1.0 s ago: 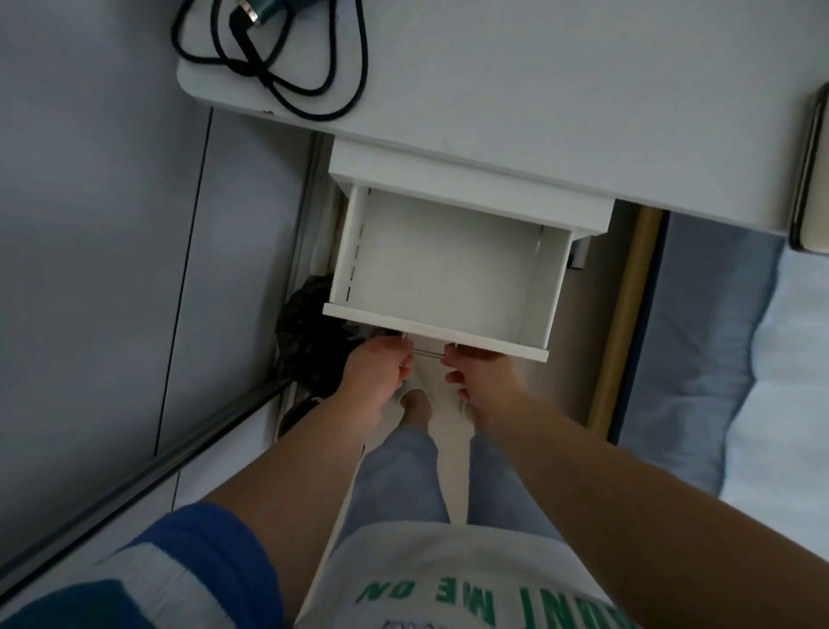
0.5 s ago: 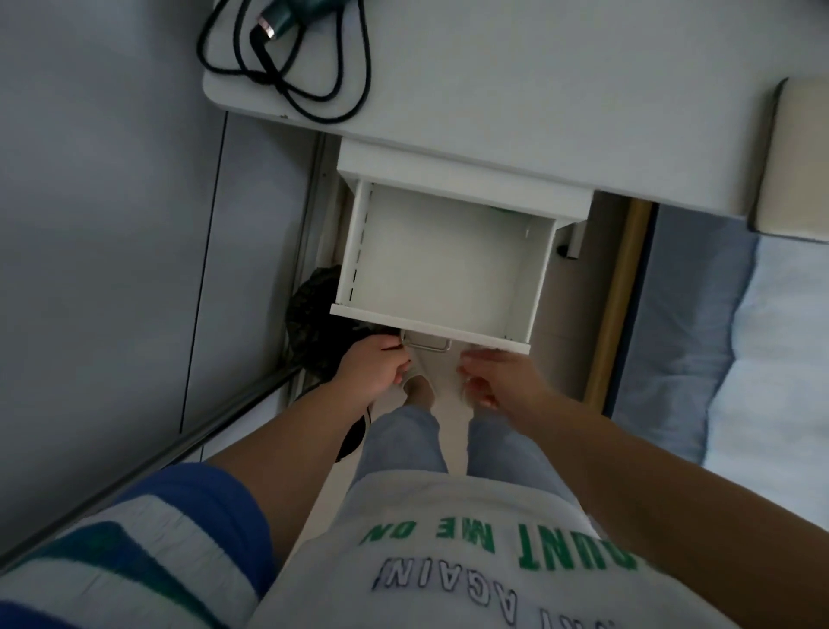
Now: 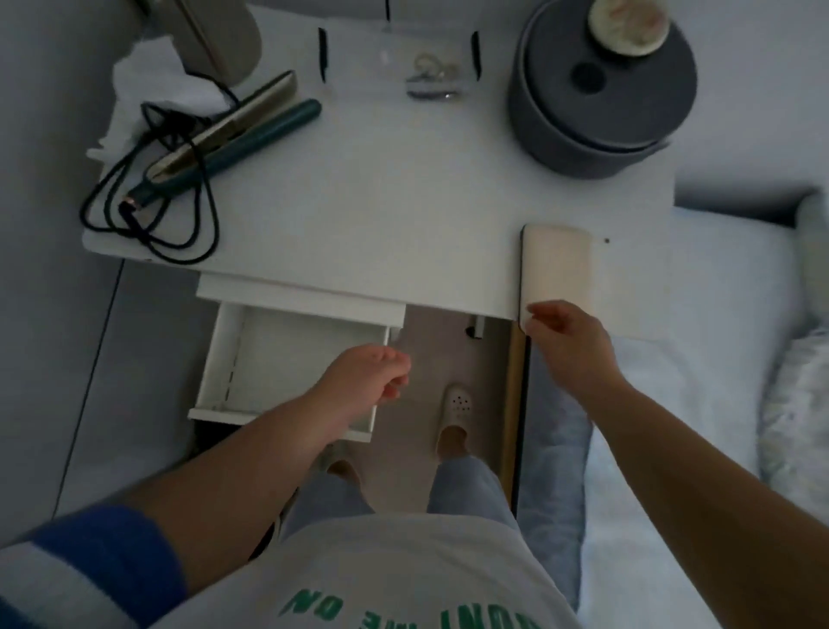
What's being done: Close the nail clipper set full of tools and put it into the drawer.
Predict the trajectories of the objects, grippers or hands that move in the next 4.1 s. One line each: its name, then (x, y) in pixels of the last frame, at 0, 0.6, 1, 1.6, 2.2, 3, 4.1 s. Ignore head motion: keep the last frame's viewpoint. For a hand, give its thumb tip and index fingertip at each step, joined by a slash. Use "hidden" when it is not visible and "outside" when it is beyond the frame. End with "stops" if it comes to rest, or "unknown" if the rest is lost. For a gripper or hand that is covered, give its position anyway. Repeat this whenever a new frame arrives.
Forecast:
white drawer with metal handle: (295, 370) (295, 370) (295, 370) (295, 370) (295, 370) (291, 364) (289, 312)
beige nail clipper set case: (557, 275) (541, 292) (459, 343) (291, 370) (302, 375) (286, 365) hidden
left hand: (409, 359)/(413, 372) (527, 313)/(529, 321) (426, 366)/(402, 341) (226, 368)/(245, 345) (257, 374)/(267, 370) (197, 393)/(218, 389) (215, 300)/(231, 300)
right hand: (526, 316)/(522, 304) (563, 254)/(565, 238) (504, 325)/(515, 316) (320, 396)/(325, 391) (316, 388)/(322, 390) (348, 412)/(346, 414) (365, 323)/(362, 323)

